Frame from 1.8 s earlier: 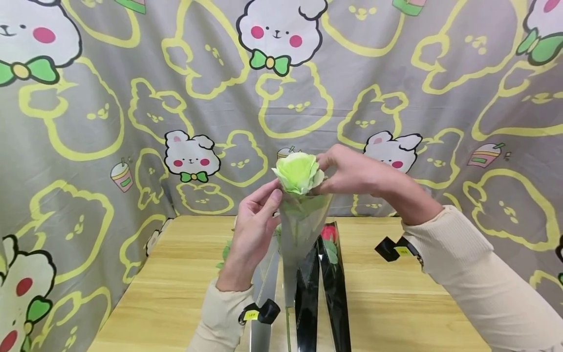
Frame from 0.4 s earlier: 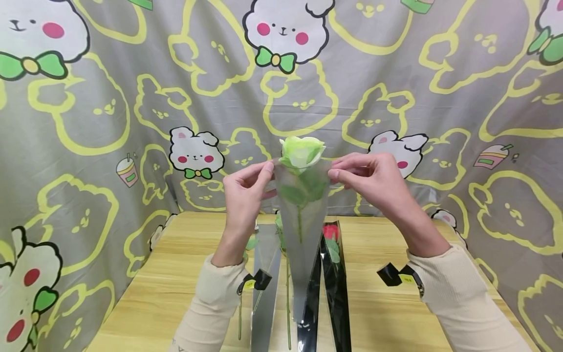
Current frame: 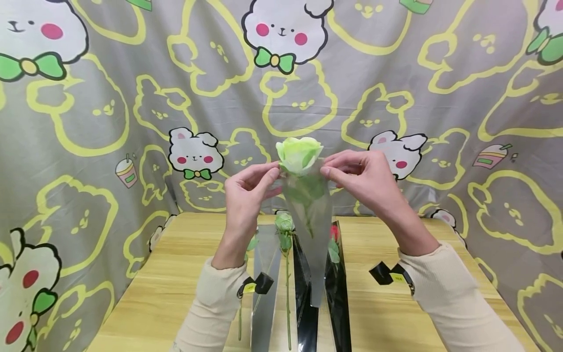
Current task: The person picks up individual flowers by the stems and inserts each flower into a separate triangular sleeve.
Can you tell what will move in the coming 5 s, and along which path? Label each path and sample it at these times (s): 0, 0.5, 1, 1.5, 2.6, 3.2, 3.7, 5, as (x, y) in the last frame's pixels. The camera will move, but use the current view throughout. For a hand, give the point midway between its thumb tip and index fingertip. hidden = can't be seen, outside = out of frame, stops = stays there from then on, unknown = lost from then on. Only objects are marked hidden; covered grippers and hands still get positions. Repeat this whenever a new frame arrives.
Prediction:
light green rose: (304, 186) (300, 186) (295, 185) (294, 184) (295, 187) (298, 192) (308, 183) (358, 251)
translucent gray flower sleeve: (311, 227) (301, 223) (293, 216) (293, 213) (295, 209) (294, 207) (308, 203) (360, 286)
left hand: (279, 168) (276, 167) (273, 154) (271, 149) (267, 142) (276, 147) (305, 203) (357, 290)
right hand: (324, 169) (322, 171) (323, 161) (324, 155) (315, 195) (325, 149) (332, 127) (369, 222)

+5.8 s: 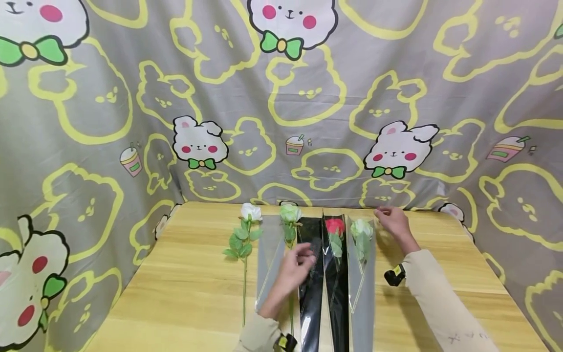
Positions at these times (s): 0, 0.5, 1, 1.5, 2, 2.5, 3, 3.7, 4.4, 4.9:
light green rose: (290, 244) (290, 244) (290, 244) (294, 243) (301, 230) (337, 215) (348, 209) (364, 200) (405, 198) (411, 195)
translucent gray flower sleeve: (268, 269) (268, 269) (273, 260) (264, 256) (270, 244) (276, 247) (285, 243) (289, 247) (282, 247) (296, 244)
left hand: (315, 255) (285, 242) (269, 247) (262, 247) (263, 228) (268, 232) (280, 229) (281, 227) (296, 239) (308, 247)

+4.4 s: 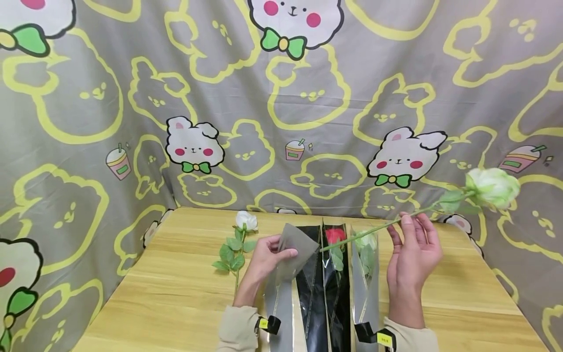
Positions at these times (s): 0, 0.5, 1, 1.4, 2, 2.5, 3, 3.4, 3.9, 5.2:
light green rose: (422, 210) (427, 207) (350, 206) (333, 214) (358, 226) (357, 224) (359, 229) (351, 229) (349, 224) (334, 189)
translucent gray flower sleeve: (285, 273) (292, 273) (296, 271) (300, 270) (303, 275) (303, 275) (305, 275) (308, 277) (308, 274) (322, 245)
left hand: (295, 250) (309, 260) (311, 252) (313, 248) (320, 258) (319, 259) (323, 262) (328, 259) (320, 250) (318, 210)
right hand: (412, 214) (404, 212) (340, 224) (327, 231) (384, 210) (373, 214) (371, 216) (359, 218) (361, 211) (343, 166)

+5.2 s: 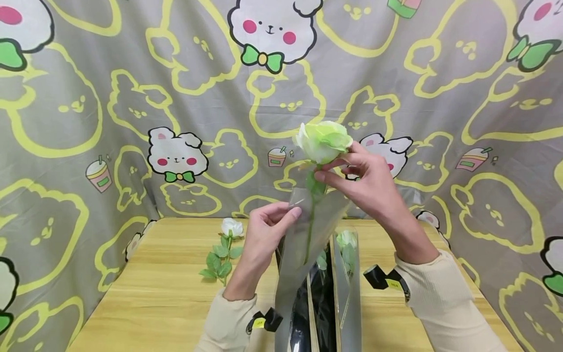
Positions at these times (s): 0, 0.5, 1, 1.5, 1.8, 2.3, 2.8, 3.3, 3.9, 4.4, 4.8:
light green rose: (313, 193) (309, 193) (310, 196) (306, 201) (304, 208) (299, 209) (292, 206) (293, 207) (296, 202) stops
translucent gray flower sleeve: (304, 244) (299, 246) (296, 245) (296, 252) (295, 252) (299, 253) (294, 252) (299, 251) (298, 247) (295, 242) (295, 241)
left hand: (300, 212) (296, 206) (294, 206) (297, 209) (298, 210) (285, 208) (277, 196) (281, 198) (277, 185) (278, 182) (275, 180)
right hand: (320, 171) (313, 174) (317, 177) (312, 184) (310, 194) (325, 185) (327, 191) (326, 189) (325, 181) (328, 177) (329, 173)

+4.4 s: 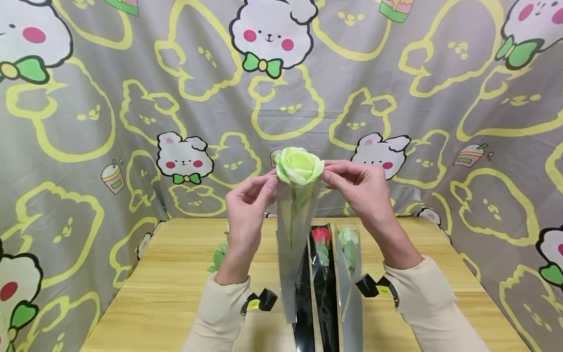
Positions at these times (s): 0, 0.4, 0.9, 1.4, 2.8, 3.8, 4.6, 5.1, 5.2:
light green rose: (295, 198) (293, 198) (295, 200) (293, 199) (289, 197) (276, 200) (299, 195) (317, 204) (321, 207)
translucent gray flower sleeve: (293, 235) (292, 234) (294, 234) (292, 231) (285, 222) (276, 209) (305, 212) (326, 246) (329, 248)
left hand: (277, 179) (274, 178) (277, 178) (275, 173) (273, 157) (263, 138) (266, 147) (273, 237) (265, 247)
right hand: (323, 174) (323, 171) (323, 170) (323, 165) (321, 152) (325, 164) (320, 204) (338, 209) (342, 211)

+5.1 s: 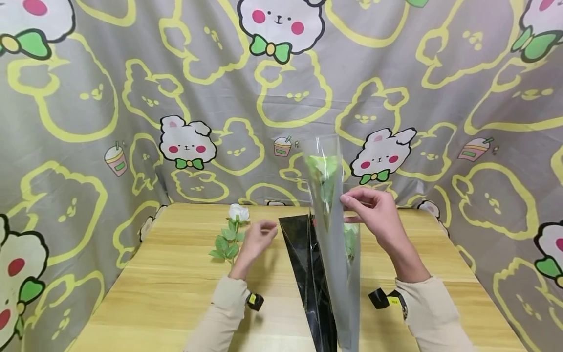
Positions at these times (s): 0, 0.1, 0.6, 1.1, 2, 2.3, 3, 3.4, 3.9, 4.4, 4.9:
light green rose: (326, 194) (329, 196) (333, 221) (333, 233) (339, 224) stops
translucent gray flower sleeve: (332, 235) (333, 237) (337, 258) (339, 269) stops
white rose: (234, 245) (234, 245) (234, 245) (232, 244) (306, 235) (317, 238) (355, 228) (378, 225) (378, 226) (372, 227) (371, 225)
black flower sleeve: (302, 270) (302, 270) (302, 270) (302, 270) (302, 270) (302, 270) (304, 261) (287, 263) (277, 257) (274, 258) (272, 258)
left hand: (276, 225) (268, 235) (231, 242) (232, 241) (300, 246) (311, 252) (291, 250) (280, 257) (265, 245) (261, 235) (244, 225)
right hand: (344, 199) (347, 201) (346, 221) (346, 233) (321, 230) (319, 235) (362, 221) (388, 219) (389, 219) (384, 220) (380, 221)

